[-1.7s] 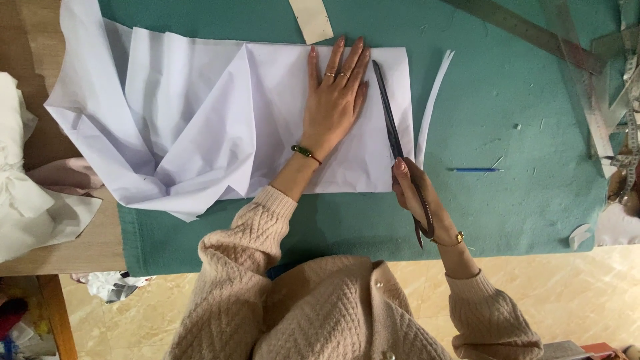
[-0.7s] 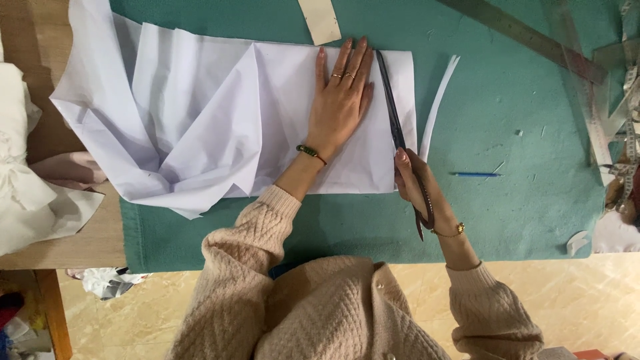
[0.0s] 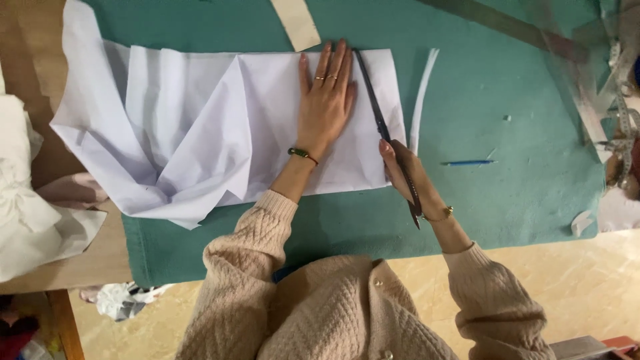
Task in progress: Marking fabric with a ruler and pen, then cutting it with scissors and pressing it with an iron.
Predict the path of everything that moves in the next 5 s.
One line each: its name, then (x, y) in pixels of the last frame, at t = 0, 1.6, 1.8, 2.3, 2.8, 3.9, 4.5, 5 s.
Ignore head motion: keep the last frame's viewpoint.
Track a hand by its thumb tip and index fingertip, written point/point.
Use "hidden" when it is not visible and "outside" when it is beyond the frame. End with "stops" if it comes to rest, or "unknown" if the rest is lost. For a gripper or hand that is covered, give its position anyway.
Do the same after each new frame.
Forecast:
large black tailor's scissors: (386, 138) (550, 144) stops
large white fabric sheet: (225, 128) (225, 128) (225, 128) (219, 126) (166, 103) (324, 92) (378, 83) (411, 33)
left hand: (356, 81)/(351, 49) (370, 114)/(361, 84) (418, 182)/(405, 151) (356, 173)/(367, 160) (154, 186)/(135, 162) (139, 164)/(126, 144) (186, 155)/(159, 119) (170, 136)/(185, 117)
right hand: (382, 146)/(385, 164) outside outside (609, 207)/(623, 195) (614, 159)/outside (529, 189)/(508, 128) outside outside

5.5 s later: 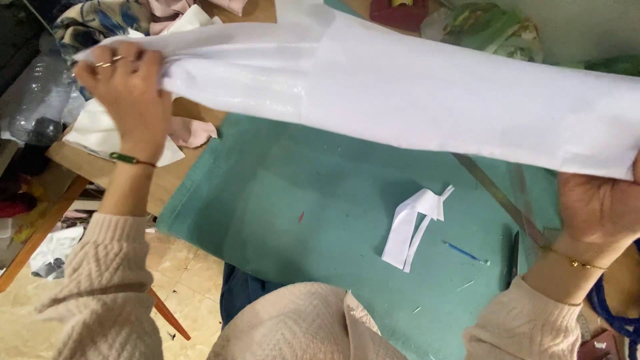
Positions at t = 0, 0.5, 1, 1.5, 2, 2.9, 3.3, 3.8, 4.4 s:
large white fabric sheet: (370, 88) (327, 143) (380, 162) (324, 148) (323, 150) (358, 152) (362, 153) (365, 127) (365, 108)
left hand: (152, 49)/(159, 56) (101, 138)/(93, 120) (214, 204)/(209, 210) (226, 190)/(245, 191) (247, 182)/(230, 182) (357, 224)/(359, 184) (333, 203)/(344, 197) (338, 137)/(347, 124) (341, 128)/(339, 99)
right hand: outside/(636, 104) (501, 172)/(484, 150) (564, 175)/(554, 156) (273, 190)/(292, 132) (340, 211)/(352, 187) (334, 232)/(349, 206) (356, 232)/(362, 210) (359, 166)/(352, 151) (383, 121)/(396, 107)

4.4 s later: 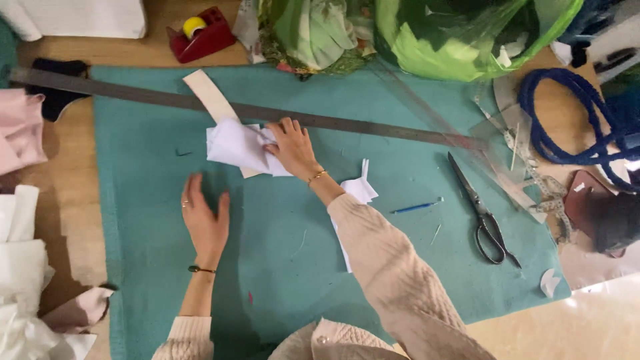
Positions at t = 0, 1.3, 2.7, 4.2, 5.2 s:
wide curved white fabric band: (350, 200) (350, 200) (363, 245) (337, 283) (357, 278)
long thin white fabric strip: (365, 172) (365, 172) (365, 172) (365, 172) (367, 221)
left hand: (226, 195)/(200, 175) (264, 185)/(250, 164) (336, 260)/(333, 259) (279, 315)/(266, 320) (253, 278)/(246, 282)

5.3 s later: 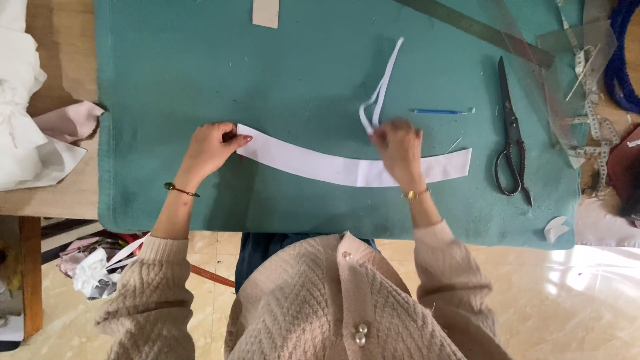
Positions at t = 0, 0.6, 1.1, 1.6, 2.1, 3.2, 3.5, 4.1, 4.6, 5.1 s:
large black tailor's scissors: (513, 131) (513, 131) (513, 131) (516, 139) (493, 254) (484, 223) (497, 224) (291, 245) (234, 208) (220, 195)
long thin white fabric strip: (380, 92) (386, 70) stops
left hand: (247, 138)/(237, 145) (255, 135)/(244, 131) (349, 196)/(355, 162) (421, 211)/(434, 173) (424, 208)/(439, 171) (422, 207)/(435, 173) (416, 203)/(430, 173) (221, 146)/(219, 136) (235, 128)/(232, 144) (238, 128)/(237, 138)
right hand: (375, 135)/(381, 135) (333, 209)/(335, 174) (480, 179)/(499, 156) (504, 179)/(528, 155) (497, 279)/(479, 247) (479, 239)/(477, 215) (497, 241)/(484, 215) (311, 263)/(297, 242) (243, 225)/(233, 246) (214, 208)/(223, 187)

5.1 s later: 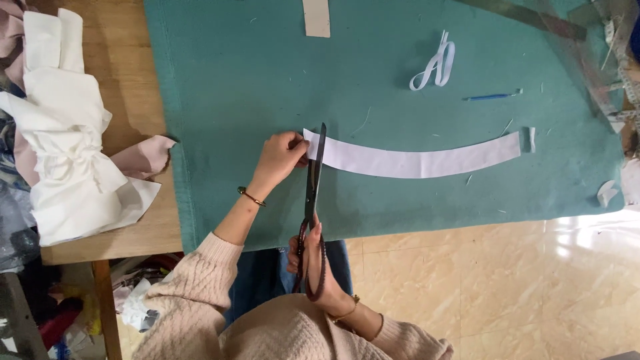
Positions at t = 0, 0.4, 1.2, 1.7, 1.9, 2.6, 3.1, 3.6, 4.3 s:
large black tailor's scissors: (311, 212) (308, 211) (467, 199) (576, 146) (578, 119) stops
long thin white fabric strip: (436, 65) (436, 65) (436, 65) (436, 65) (443, 56) (521, 121) (529, 143) (530, 126) (608, 4)
tiny narrow white fabric offcut: (532, 139) (532, 139) (532, 139) (532, 139) (532, 139) (591, 151) hidden hidden hidden
small trapezoid white fabric offcut: hidden (309, 143) (276, 98) stops
small rounded white fabric scrap: (606, 193) (606, 193) (606, 193) (606, 193) (606, 193) (606, 193) (593, 175) hidden hidden
left hand: (307, 143)/(306, 154) (307, 142)/(305, 154) (346, 165)/(338, 136) (464, 129)/(464, 99) (440, 81)/(434, 56) (518, 134)/(507, 133) (528, 155)/(517, 152) (533, 137)/(527, 127) (513, 122)/(516, 114)
right hand: (315, 226)/(306, 203) (305, 228)/(298, 208) (458, 208)/(473, 195) (565, 165)/(590, 149) (574, 142)/(595, 122) (580, 161)/(585, 162) (603, 175)/(607, 173) (528, 129)/(532, 125) (602, 2)/(611, 5)

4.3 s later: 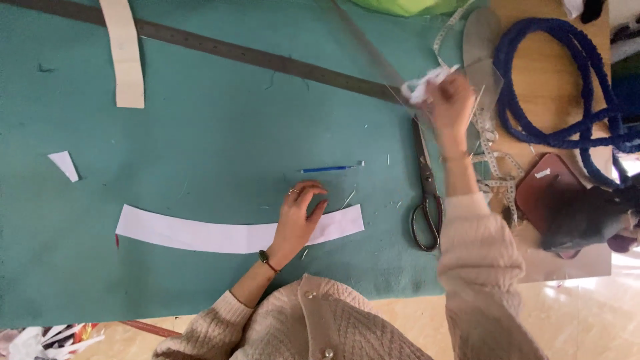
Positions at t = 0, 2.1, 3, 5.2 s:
left hand: (324, 200)/(324, 194) outside (214, 300)/(217, 299) (218, 256)/(228, 245)

